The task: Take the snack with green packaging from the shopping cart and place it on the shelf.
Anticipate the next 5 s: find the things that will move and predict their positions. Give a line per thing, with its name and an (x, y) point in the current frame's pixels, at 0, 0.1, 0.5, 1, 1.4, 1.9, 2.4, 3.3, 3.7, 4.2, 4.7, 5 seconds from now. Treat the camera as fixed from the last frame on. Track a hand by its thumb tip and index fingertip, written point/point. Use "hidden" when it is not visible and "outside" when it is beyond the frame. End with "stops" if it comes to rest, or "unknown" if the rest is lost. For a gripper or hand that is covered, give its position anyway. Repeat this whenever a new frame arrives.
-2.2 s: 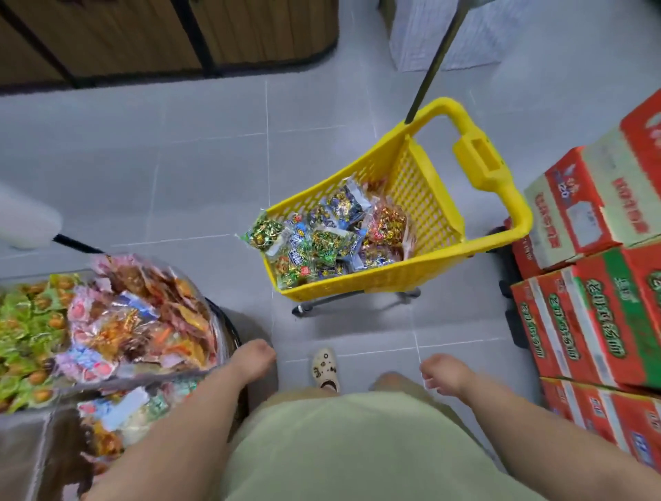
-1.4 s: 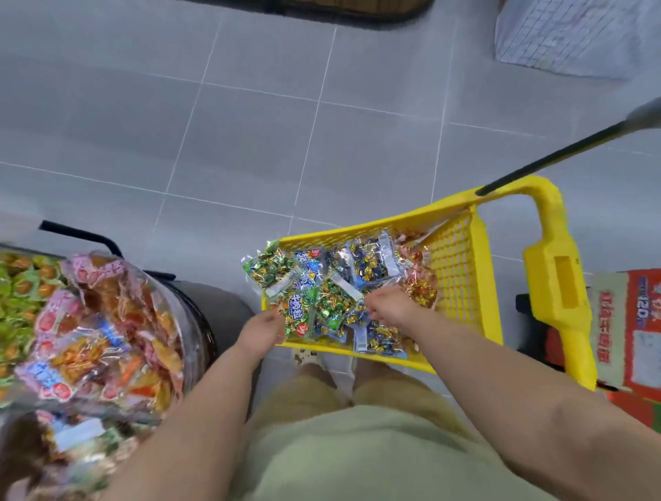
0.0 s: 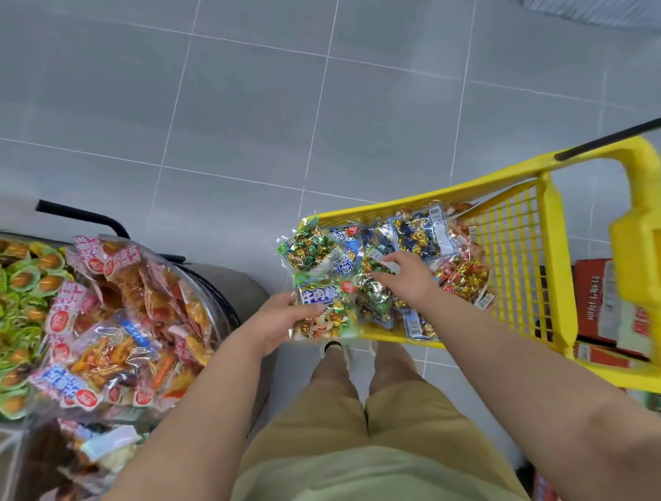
green snack packet: (325, 307) (307, 306) (287, 312) (293, 308) hidden hidden hidden hidden hidden hidden hidden hidden
green snack packet: (374, 286) (372, 280) (377, 270) (309, 285) (265, 314) (254, 320) (261, 380) outside outside outside outside outside
green snack packet: (308, 247) (308, 247) (308, 247) (308, 247) (306, 247) (321, 256) (311, 279) outside outside outside outside outside
left hand: (325, 310)/(323, 304) (310, 310)/(304, 299) (291, 309)/(291, 302) (291, 261)/(317, 270) (261, 296)/(263, 298) (239, 298)/(219, 309) (240, 376)/(202, 384) outside outside outside outside unknown
right hand: (370, 270)/(378, 263) (371, 283)/(393, 257) (375, 291)/(396, 269) (346, 314)/(311, 285) (319, 262)/(322, 240) (315, 264)/(339, 242) (317, 301)/(319, 256) outside outside outside outside outside

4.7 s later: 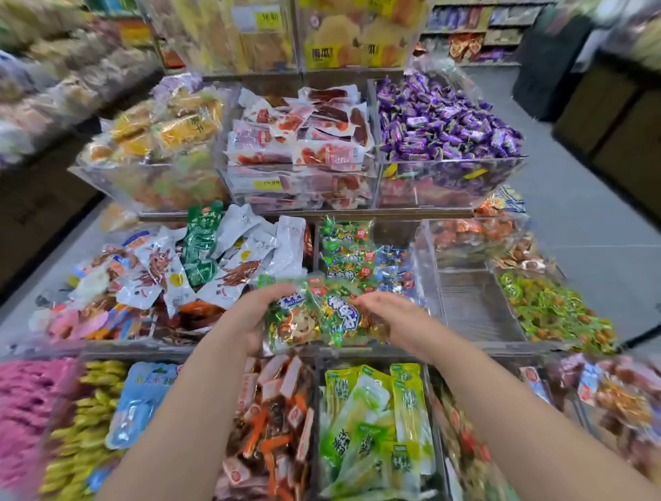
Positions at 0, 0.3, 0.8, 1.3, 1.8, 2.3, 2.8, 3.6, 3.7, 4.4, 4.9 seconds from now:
green snack packet: (291, 315) (287, 303) (299, 296) (302, 307) (270, 271) (268, 280) (279, 285) (283, 291) (283, 292) (287, 286) (332, 295)
green snack packet: (343, 312) (352, 305) (354, 273) (342, 286) (357, 310) (346, 294) (340, 299) (340, 298) (345, 298) (347, 293) (348, 285)
left hand: (302, 290)/(299, 294) (294, 276)/(287, 276) (305, 268)/(293, 267) (316, 277)/(287, 267) (267, 244)/(244, 237) (266, 253)/(242, 252) (281, 259)/(251, 252) (284, 264)/(248, 259) (286, 264)/(249, 259) (291, 258)/(256, 255) (336, 262)/(321, 263)
right hand: (354, 308)/(349, 304) (356, 308)/(371, 286) (352, 303)/(385, 269) (352, 278)/(363, 282) (363, 320)/(375, 309) (336, 301)/(380, 273) (340, 314)/(351, 254) (341, 321)/(343, 258) (348, 321)/(366, 256) (343, 308)/(377, 247) (337, 304)/(357, 272)

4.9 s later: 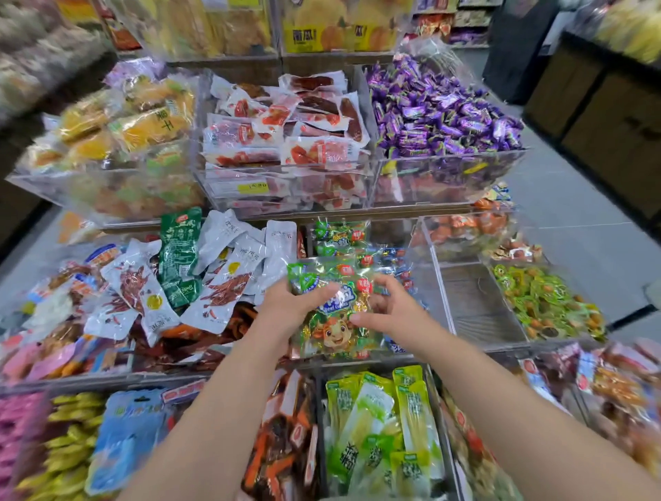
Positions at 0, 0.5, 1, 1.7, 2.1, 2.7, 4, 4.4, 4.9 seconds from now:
green snack packet: (322, 306) (288, 295) (314, 303) (358, 323) (358, 327) (352, 334) (358, 337) stops
green snack packet: (338, 313) (350, 318) (359, 305) hidden hidden hidden (359, 309) (359, 309) hidden
left hand: (344, 281)/(322, 277) (291, 283)/(272, 273) (311, 307)/(296, 294) (361, 334)/(344, 306) (350, 330)/(336, 311) (325, 340)/(335, 305) (347, 337)/(352, 261) (346, 340)/(354, 256) (384, 320)/(380, 284)
right hand: (344, 322)/(360, 281) (352, 331)/(359, 304) (346, 324)/(360, 308) (363, 329)/(377, 302) (359, 330)/(369, 293) (355, 347)/(359, 295) (367, 236)/(373, 236) (377, 235)/(373, 243) (419, 303)/(416, 304)

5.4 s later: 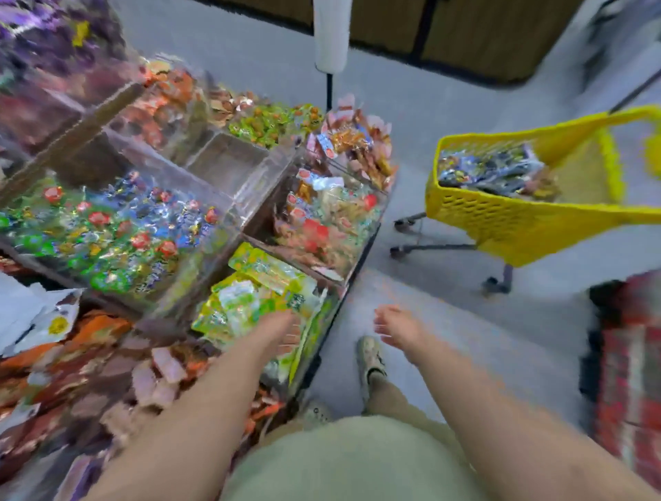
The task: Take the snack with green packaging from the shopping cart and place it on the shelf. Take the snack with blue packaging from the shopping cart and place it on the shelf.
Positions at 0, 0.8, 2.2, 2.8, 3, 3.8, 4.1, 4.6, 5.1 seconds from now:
blue snack packet: hidden hidden (502, 177) (501, 186) (503, 170) (501, 143) (493, 156) (471, 162) (476, 136)
blue snack packet: hidden (511, 158) (511, 158) (511, 158) (511, 158) (511, 158) (511, 158) (506, 156) (485, 131)
left hand: (294, 315)/(299, 322) (435, 313)/(439, 316) (479, 177)/(482, 178) (464, 178)/(467, 180) (471, 164)/(471, 172) (496, 142)/(484, 140) (497, 148)/(483, 159) (472, 154)/(466, 162) (477, 111)/(482, 129)
right hand: (374, 310)/(372, 316) (577, 357)/(584, 353) (517, 174)/(512, 186) (510, 183)/(515, 194) (516, 169)/(514, 178) (507, 142)/(504, 141) (505, 135)/(497, 147) (507, 155)/(514, 158) (505, 138)/(494, 123)

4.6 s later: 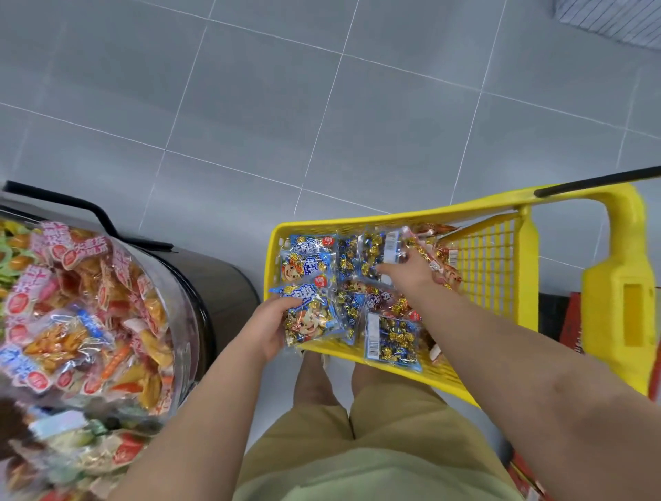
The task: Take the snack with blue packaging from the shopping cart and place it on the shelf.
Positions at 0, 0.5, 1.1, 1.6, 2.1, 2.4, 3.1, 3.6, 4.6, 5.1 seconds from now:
blue snack packet: (308, 311) (290, 305) (260, 319) (275, 298) (248, 265) hidden hidden hidden hidden hidden
blue snack packet: (382, 253) (307, 287) (272, 317) (286, 296) (264, 275) (222, 314) outside outside outside outside
blue snack packet: (349, 255) (349, 255) (356, 255) (340, 253) (288, 279) (257, 308) outside outside outside outside
left hand: (304, 305)/(306, 298) (282, 260)/(310, 266) (272, 309)/(262, 304) (282, 280)/(285, 279) (272, 265)/(279, 255) (234, 297)/(237, 282) outside outside outside outside
right hand: (377, 267)/(396, 254) (339, 305)/(311, 289) (357, 266)/(384, 254) (357, 272)/(356, 243) (320, 308)/(285, 281) (238, 297)/(273, 227) outside outside outside outside

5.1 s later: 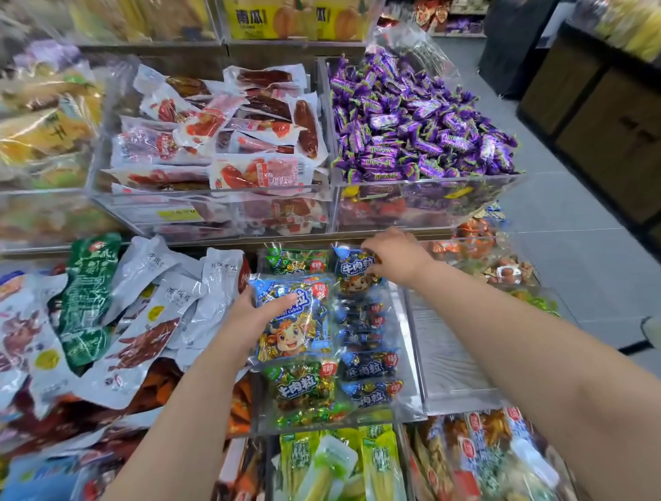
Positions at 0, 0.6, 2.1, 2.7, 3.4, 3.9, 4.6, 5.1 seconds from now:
blue snack packet: hidden hidden (306, 308) (304, 317) (307, 314) (355, 302) (359, 289) (354, 284)
blue snack packet: (292, 318) (294, 317) (382, 270) (355, 274) (353, 277) (353, 271) (353, 263) (353, 263)
blue snack packet: (357, 269) (352, 262) (359, 254) stops
left hand: (299, 294)/(269, 282) (300, 289)/(270, 280) (305, 278)/(271, 275) (298, 283)/(262, 281) (300, 279)/(264, 278) (345, 289)/(334, 277) (347, 320)/(318, 271) (346, 318)/(315, 270)
right hand: (365, 266)/(361, 240) (361, 275)/(343, 252) (385, 271)/(411, 262) (365, 276)/(364, 255) (358, 289)/(353, 271) (380, 287)/(392, 282) (391, 275)/(384, 269) (368, 290)/(355, 257)

